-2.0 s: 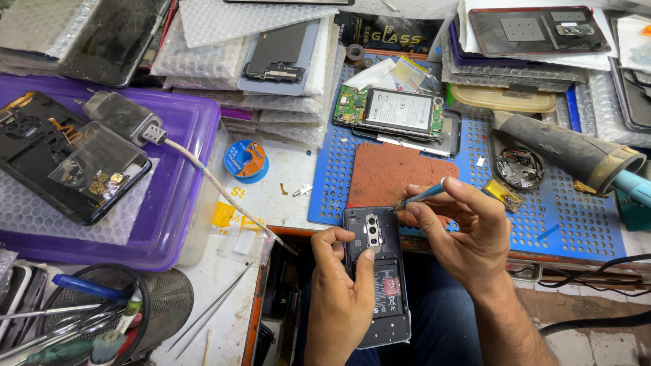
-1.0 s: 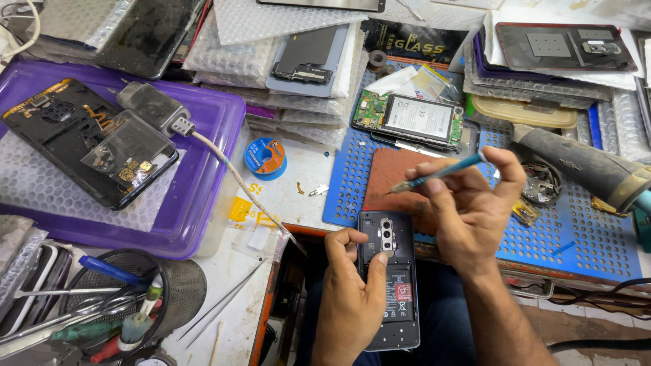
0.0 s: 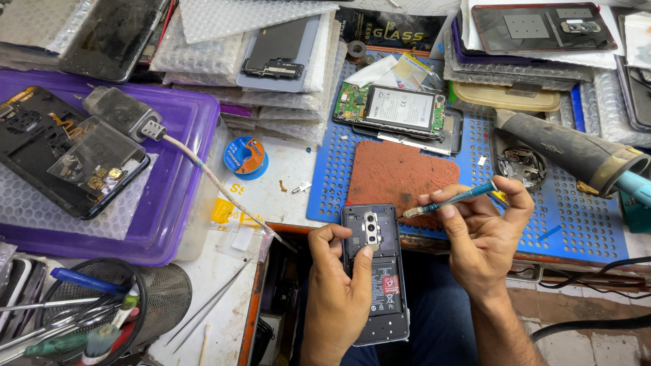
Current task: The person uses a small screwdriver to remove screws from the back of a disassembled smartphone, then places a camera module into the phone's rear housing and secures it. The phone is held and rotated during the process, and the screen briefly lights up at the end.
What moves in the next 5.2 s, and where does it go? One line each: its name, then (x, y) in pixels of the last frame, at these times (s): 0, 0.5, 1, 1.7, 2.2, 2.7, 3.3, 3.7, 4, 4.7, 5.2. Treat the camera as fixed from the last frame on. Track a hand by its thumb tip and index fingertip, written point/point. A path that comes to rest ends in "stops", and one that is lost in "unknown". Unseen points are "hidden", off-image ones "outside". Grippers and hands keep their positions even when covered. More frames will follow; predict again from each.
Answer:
small blue screwdriver: (450, 201) (431, 213) (432, 211) (429, 206) (360, 161) (349, 163) (368, 165) (466, 150) (442, 135) stops
right hand: (446, 208)/(491, 178) (421, 223)/(467, 202) (419, 220)/(467, 196) (417, 221)/(460, 197) (361, 173)/(392, 135) (350, 173)/(374, 136) (370, 174)/(403, 138) (450, 160)/(453, 148) (405, 164)/(423, 126) (436, 144)/(496, 100) (435, 144)/(487, 100)

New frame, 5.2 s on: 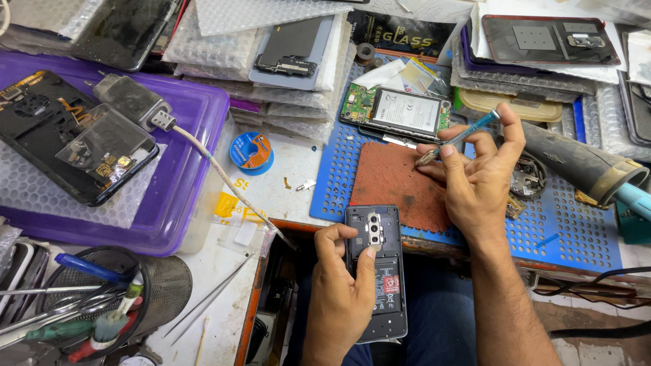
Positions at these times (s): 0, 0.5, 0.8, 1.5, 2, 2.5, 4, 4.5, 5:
small blue screwdriver: (456, 139) (472, 194) (452, 202) (438, 208) (437, 209) (423, 226) (432, 220) (455, 153) (450, 168)
left hand: (371, 247)/(353, 233) (375, 248)/(356, 230) (376, 248)/(358, 229) (376, 247)/(357, 229) (377, 248)/(359, 229) (377, 251)/(358, 231) (373, 249)/(346, 224) stops
right hand: (447, 149)/(501, 108) (458, 203)/(518, 167) (443, 213)/(496, 173) (430, 220)/(476, 178) (428, 222)/(475, 183) (402, 237)/(450, 214) (428, 225)/(476, 206) (449, 161)/(497, 132) (447, 171)/(492, 127)

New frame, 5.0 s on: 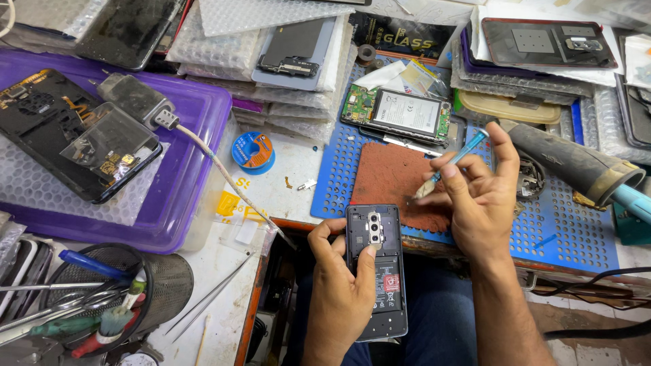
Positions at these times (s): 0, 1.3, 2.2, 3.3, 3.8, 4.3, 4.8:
small blue screwdriver: (449, 167) (432, 209) (442, 242) (436, 241) (426, 281) (416, 289) (427, 290)
right hand: (446, 170)/(489, 126) (425, 220)/(464, 182) (429, 247)/(483, 235) (424, 249)/(476, 239) (417, 289)/(416, 265) (398, 296)/(398, 277) (407, 297)/(402, 275)

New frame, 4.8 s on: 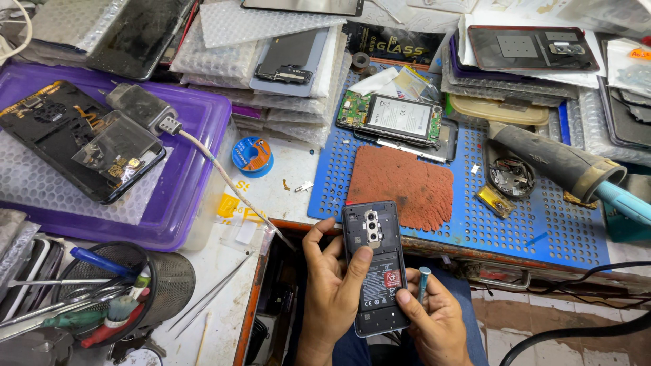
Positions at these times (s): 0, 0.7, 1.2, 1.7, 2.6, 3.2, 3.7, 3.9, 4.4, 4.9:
dark smartphone with back cover removed: (375, 267) (404, 252) (426, 208) (407, 232) (411, 229) (417, 227) stops
small blue screwdriver: (422, 287) (453, 268) (495, 273) (486, 270) (487, 257) (483, 247) (492, 245) (492, 244) (494, 245) (497, 247)
left hand: (363, 250)/(338, 219) (389, 293)/(447, 222) (438, 239)/(429, 192) (418, 225)/(424, 203) (426, 214)/(420, 188) (432, 205)/(427, 187) (428, 209)/(424, 190) (427, 209)/(422, 189) (431, 213)/(428, 193) (434, 212)/(432, 194)
right hand: (403, 293)/(398, 272) (432, 272)/(420, 259) (440, 257)/(467, 232) (434, 251)/(457, 232) (442, 241)/(456, 224) (446, 230)/(459, 216) (447, 234)/(461, 218) (448, 234)/(461, 217) (449, 236)/(463, 219) (452, 236)/(466, 220)

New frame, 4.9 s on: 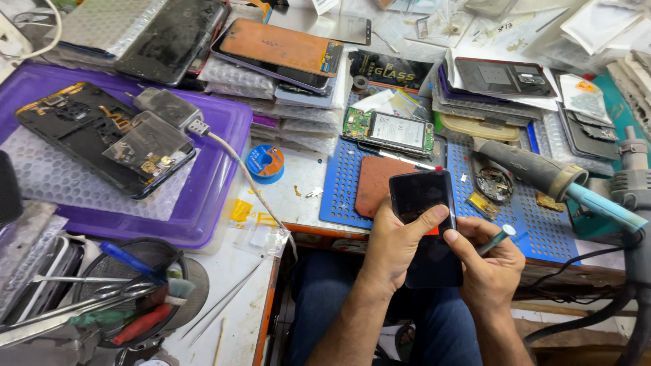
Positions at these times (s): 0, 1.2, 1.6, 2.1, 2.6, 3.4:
dark smartphone with back cover removed: (426, 229) (427, 228) (427, 215) (412, 211) (407, 206) (404, 201)
small blue screwdriver: (492, 243) (484, 254) (482, 241) (467, 239) (492, 241) outside
left hand: (446, 209)/(441, 193) (446, 208)/(439, 191) (406, 197)/(431, 193) (366, 193)/(437, 182) (363, 191)/(433, 187) (373, 199)/(407, 196)
right hand: (452, 235)/(463, 221) (449, 253)/(455, 230) (444, 239)/(443, 222) (429, 235)/(429, 219) (472, 238)/(471, 224) outside

